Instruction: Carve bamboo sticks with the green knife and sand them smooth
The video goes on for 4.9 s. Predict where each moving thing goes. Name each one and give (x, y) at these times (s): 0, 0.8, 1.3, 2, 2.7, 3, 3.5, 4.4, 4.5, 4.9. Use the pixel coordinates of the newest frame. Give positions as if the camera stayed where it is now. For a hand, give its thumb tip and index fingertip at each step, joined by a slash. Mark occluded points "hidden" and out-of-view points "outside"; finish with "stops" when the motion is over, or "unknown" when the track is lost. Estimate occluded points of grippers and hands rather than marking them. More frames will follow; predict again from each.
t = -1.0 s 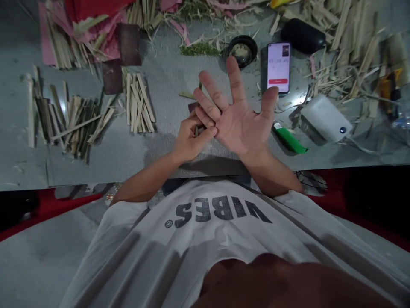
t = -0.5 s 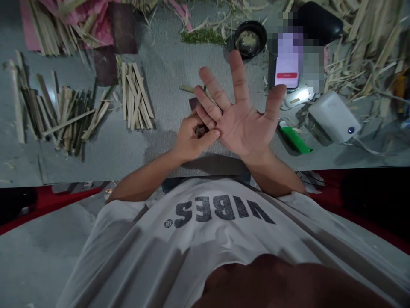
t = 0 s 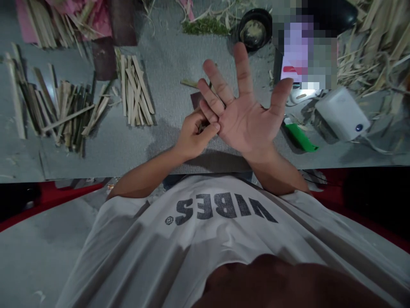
thin bamboo stick: (210, 89) (207, 92) (195, 97) (181, 91) (211, 103) (198, 93) (205, 95) (207, 95) (208, 95) (220, 110)
left hand: (221, 123)/(212, 130) (222, 126)/(204, 131) (170, 84)/(206, 72) (161, 78)/(194, 74) (226, 131)/(216, 129) (228, 134)/(212, 125) (230, 148)/(214, 129) (224, 145)/(213, 132) (224, 145)/(209, 132) (222, 138)/(204, 131)
right hand: (267, 86)/(227, 38) (277, 96)/(220, 51) (287, 53)/(267, 25) (202, 142)/(188, 124) unknown

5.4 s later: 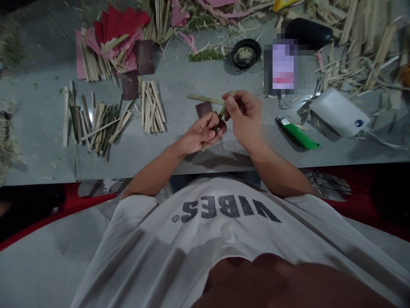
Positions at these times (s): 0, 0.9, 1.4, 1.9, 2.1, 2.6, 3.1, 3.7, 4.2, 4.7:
thin bamboo stick: (217, 121) (233, 99) (232, 91) (232, 84) (240, 100) (247, 107) (238, 110) (241, 102) (239, 105) (238, 107)
small dark brown sandpaper piece: (205, 112) (205, 112) (211, 119) stops
left hand: (219, 130)/(209, 127) (210, 118)/(214, 111) (210, 132)/(209, 115) (215, 131)/(213, 111) (217, 131)/(214, 109) (217, 129)/(216, 109) (218, 127)/(215, 107) (218, 128)/(214, 108) (218, 130)/(216, 111) (216, 132)/(214, 111)

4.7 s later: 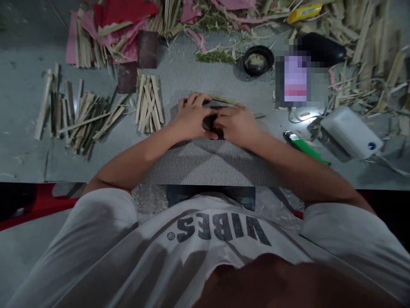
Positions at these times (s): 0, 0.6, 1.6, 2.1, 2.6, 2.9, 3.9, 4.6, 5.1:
thin bamboo stick: (244, 114) (242, 116) (243, 123) (248, 120) (248, 118) (243, 122) (250, 117) (246, 120) (251, 118)

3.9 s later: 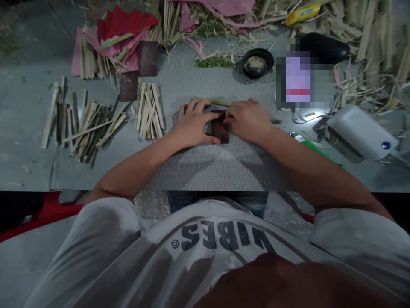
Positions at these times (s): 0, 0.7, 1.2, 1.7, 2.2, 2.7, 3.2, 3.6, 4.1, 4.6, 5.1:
thin bamboo stick: (252, 121) (248, 123) (253, 121) (251, 122) (249, 123) (252, 122) (252, 121) (253, 120) (252, 121) (245, 128) (244, 131)

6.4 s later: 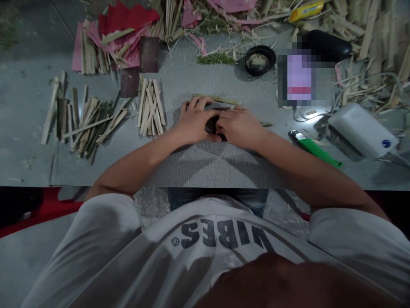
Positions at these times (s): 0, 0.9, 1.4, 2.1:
thin bamboo stick: (244, 126) (256, 105) (245, 114) (243, 85)
left hand: (219, 140)/(221, 117) (221, 138)/(222, 114) (222, 132)/(222, 116) (209, 94)/(211, 107)
right hand: (221, 128)/(219, 131) (237, 104)/(235, 108) (222, 115)/(228, 116) (219, 117)/(221, 122)

